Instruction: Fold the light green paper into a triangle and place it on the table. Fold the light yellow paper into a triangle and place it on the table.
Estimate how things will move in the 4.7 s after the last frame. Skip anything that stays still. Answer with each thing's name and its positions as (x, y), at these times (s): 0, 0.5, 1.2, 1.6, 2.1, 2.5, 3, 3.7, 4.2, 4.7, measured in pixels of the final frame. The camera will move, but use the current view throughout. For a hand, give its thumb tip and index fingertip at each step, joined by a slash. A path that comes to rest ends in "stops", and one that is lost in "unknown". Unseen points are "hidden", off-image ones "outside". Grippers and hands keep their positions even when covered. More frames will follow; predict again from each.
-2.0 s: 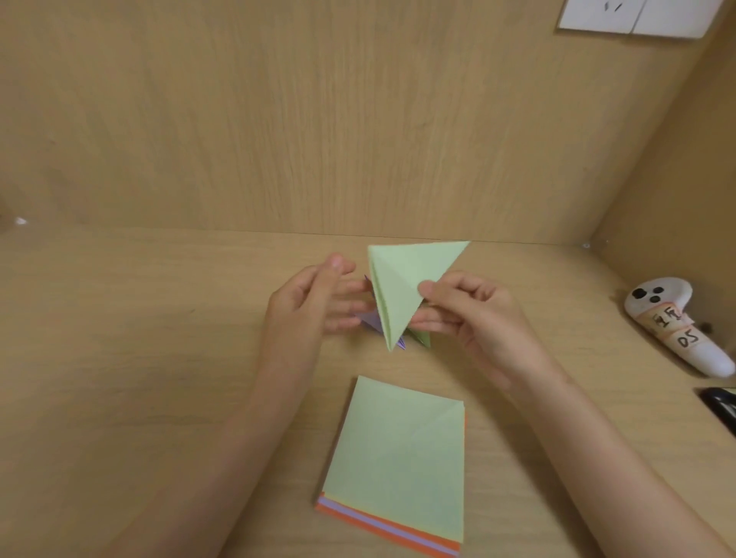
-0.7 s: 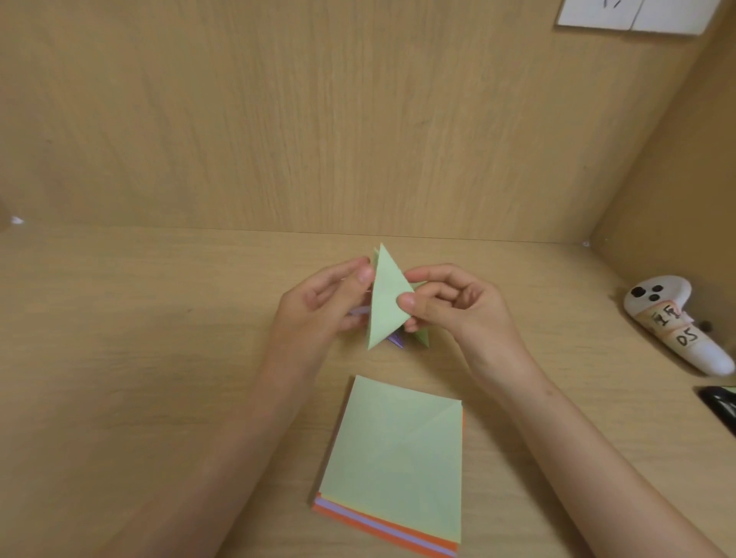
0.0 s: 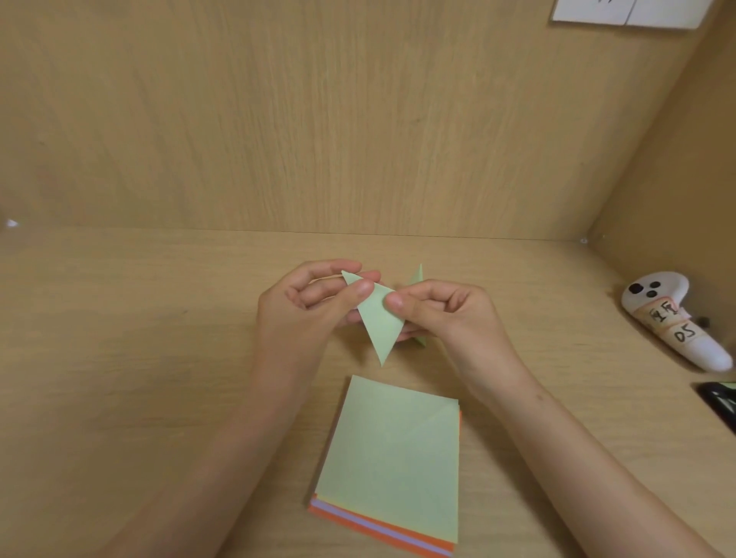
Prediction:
light green paper: (379, 315) (376, 311) (377, 306) (376, 305) (371, 299) (366, 335) (369, 331) (365, 316) (471, 280) (425, 307)
left hand: (371, 283)/(361, 268) (369, 278)/(358, 269) (363, 273)/(349, 253) (359, 271)/(344, 249) (350, 273)/(341, 251) (379, 304)/(380, 304) (373, 290)/(375, 294) (352, 278)/(355, 284) (425, 370)/(408, 345) (400, 410)/(404, 377)
right hand: (388, 301)/(383, 305) (393, 295)/(384, 299) (401, 293)/(388, 297) (397, 290)/(388, 296) (386, 301)/(384, 308) (372, 323)/(378, 332) (377, 312)/(382, 325) (389, 299)/(397, 289) (499, 279)/(491, 268) (441, 296)/(440, 293)

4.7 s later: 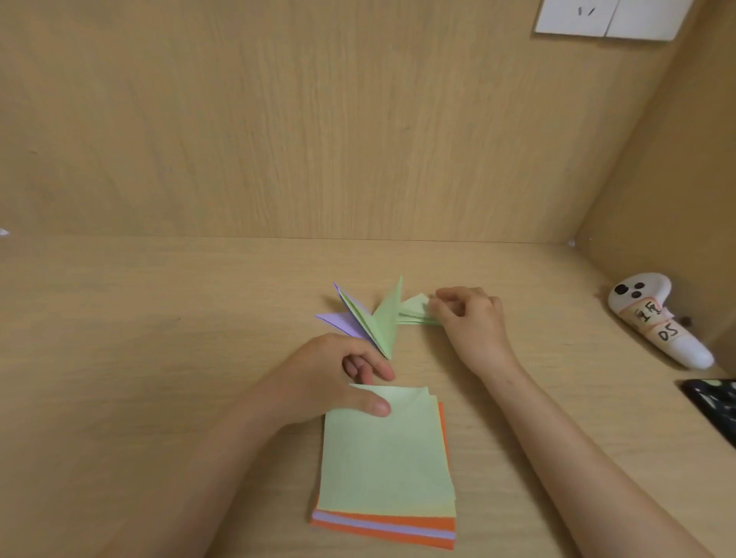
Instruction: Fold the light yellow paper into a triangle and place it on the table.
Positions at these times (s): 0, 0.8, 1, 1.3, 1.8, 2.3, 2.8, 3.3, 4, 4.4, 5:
light green paper: (385, 450) (378, 324) (371, 312) (370, 315) (381, 294) (380, 299) (377, 302) (368, 283) (351, 270) (376, 279) (406, 266)
left hand: (393, 413)/(397, 380) (381, 311)/(351, 284) (362, 310)/(360, 295) (350, 299)/(360, 292) (350, 269)/(379, 295) (383, 324)/(383, 304) (387, 330)/(379, 310) (381, 305)/(372, 291) (361, 292)/(343, 272) (386, 303)/(363, 280) (340, 274)/(351, 273)
right hand: (433, 299)/(432, 296) (401, 297)/(408, 293) (421, 290)/(404, 270) (401, 331)/(366, 315) (396, 303)/(395, 306) (391, 303)/(404, 291) (388, 305)/(398, 278) (383, 312)/(388, 319) (449, 260)/(446, 267) (385, 302)/(386, 303) (416, 278)/(420, 288)

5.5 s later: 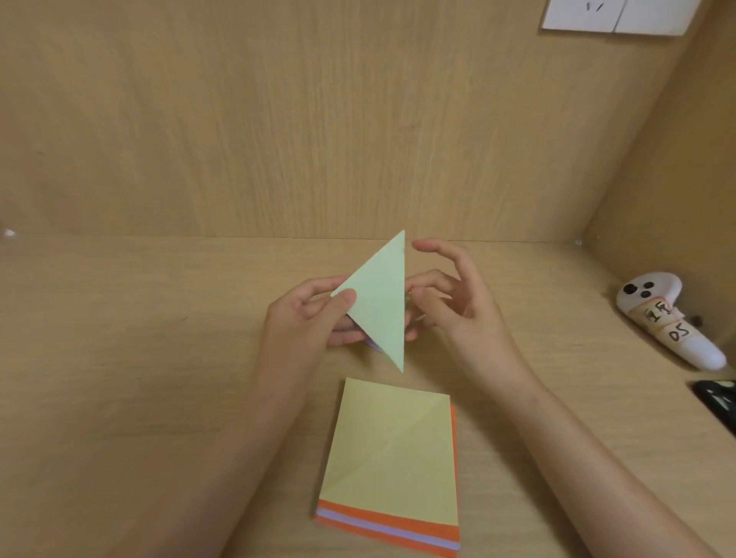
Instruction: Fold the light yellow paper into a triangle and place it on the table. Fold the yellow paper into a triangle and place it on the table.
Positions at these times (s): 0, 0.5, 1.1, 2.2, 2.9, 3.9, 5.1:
light green paper: (379, 299) (397, 274) (379, 313) (386, 323) (390, 326) (369, 335) (459, 292)
left hand: (354, 291)/(355, 280) (365, 292)/(375, 292) (371, 287)/(367, 268) (379, 296)/(371, 280) (377, 305)/(384, 298) (366, 296)/(368, 298) (423, 437)/(421, 374)
right hand: (414, 292)/(414, 248) (408, 288)/(404, 289) (386, 313)/(391, 289) (387, 309)/(384, 313) (396, 299)/(384, 310) (377, 318)/(373, 342) (479, 287)/(472, 284)

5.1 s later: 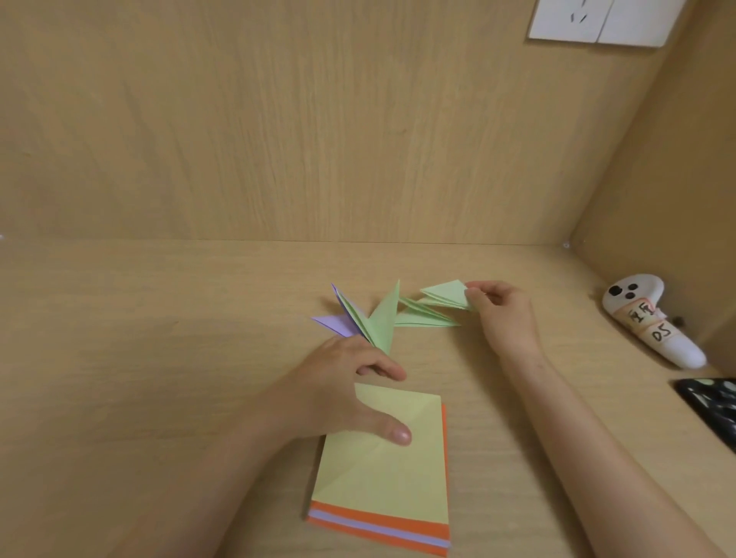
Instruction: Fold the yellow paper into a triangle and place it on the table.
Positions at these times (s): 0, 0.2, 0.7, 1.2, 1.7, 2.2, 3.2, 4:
yellow paper: (384, 452) (381, 444) (377, 413) (375, 321) (360, 315) (379, 296) stops
left hand: (415, 438)/(412, 375) (411, 437)/(411, 387) (397, 377)/(393, 359) (376, 321)/(357, 286) (349, 304)/(358, 293) (398, 313)/(387, 304) (382, 325)/(382, 310) (383, 326)/(378, 312)
right hand: (470, 289)/(463, 286) (462, 288)/(457, 289) (391, 308)/(383, 312) (416, 287)/(416, 283) (388, 350)/(370, 317) (390, 309)/(400, 318) (399, 296)/(398, 304) (396, 298)/(394, 298)

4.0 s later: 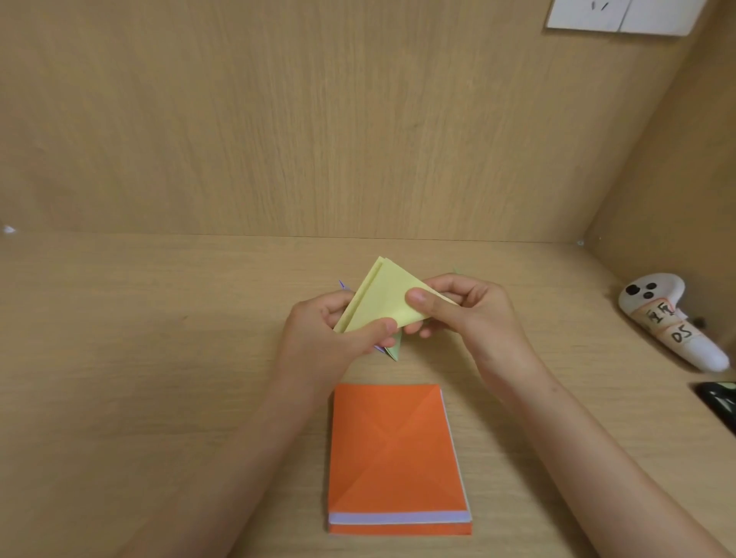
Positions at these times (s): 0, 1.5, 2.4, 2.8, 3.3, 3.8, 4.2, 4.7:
yellow paper: (388, 297) (380, 276) (375, 273) (385, 279) (417, 259) (421, 260) (386, 309) (395, 278)
left hand: (394, 324)/(389, 309) (390, 302)/(381, 281) (385, 299)/(372, 274) (394, 308)/(384, 291) (385, 305)/(374, 286) (342, 276)/(343, 270) (365, 298)/(362, 289) (367, 291)/(379, 290)
right hand: (408, 295)/(405, 296) (418, 279)/(410, 300) (398, 286)/(389, 309) (401, 289)/(408, 312) (432, 270)/(441, 300) (435, 272)/(433, 288) (407, 297)/(408, 269) (411, 294)/(403, 296)

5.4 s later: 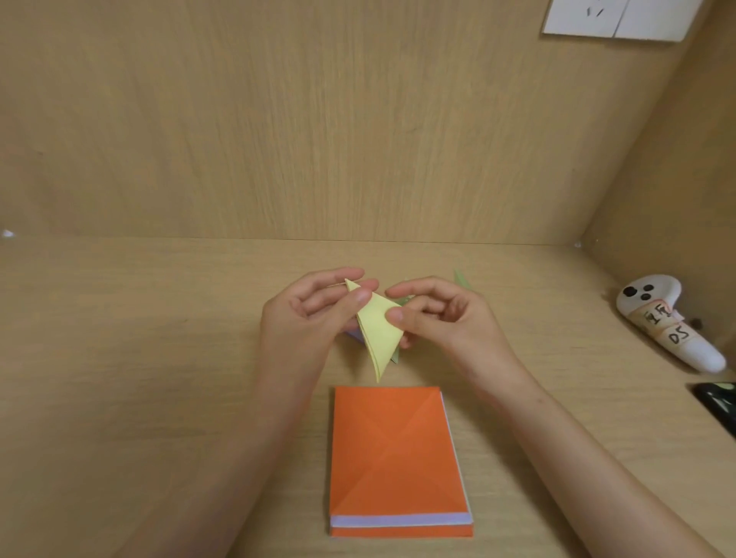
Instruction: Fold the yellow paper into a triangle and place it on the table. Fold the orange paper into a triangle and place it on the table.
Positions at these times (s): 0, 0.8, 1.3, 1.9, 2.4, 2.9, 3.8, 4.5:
yellow paper: (379, 326) (393, 322) (388, 316) (389, 322) (381, 342) (376, 345) (333, 306) (467, 300)
left hand: (368, 292)/(365, 272) (369, 290)/(365, 283) (362, 288)/(358, 281) (361, 289)/(359, 273) (386, 302)/(387, 315) (384, 304)/(384, 310) (325, 270)/(330, 275) (439, 425)/(425, 379)
right hand: (389, 314)/(387, 298) (402, 300)/(388, 306) (410, 289)/(392, 300) (396, 305)/(395, 314) (386, 316)/(381, 325) (383, 322)/(384, 334) (407, 305)/(414, 328) (489, 288)/(483, 288)

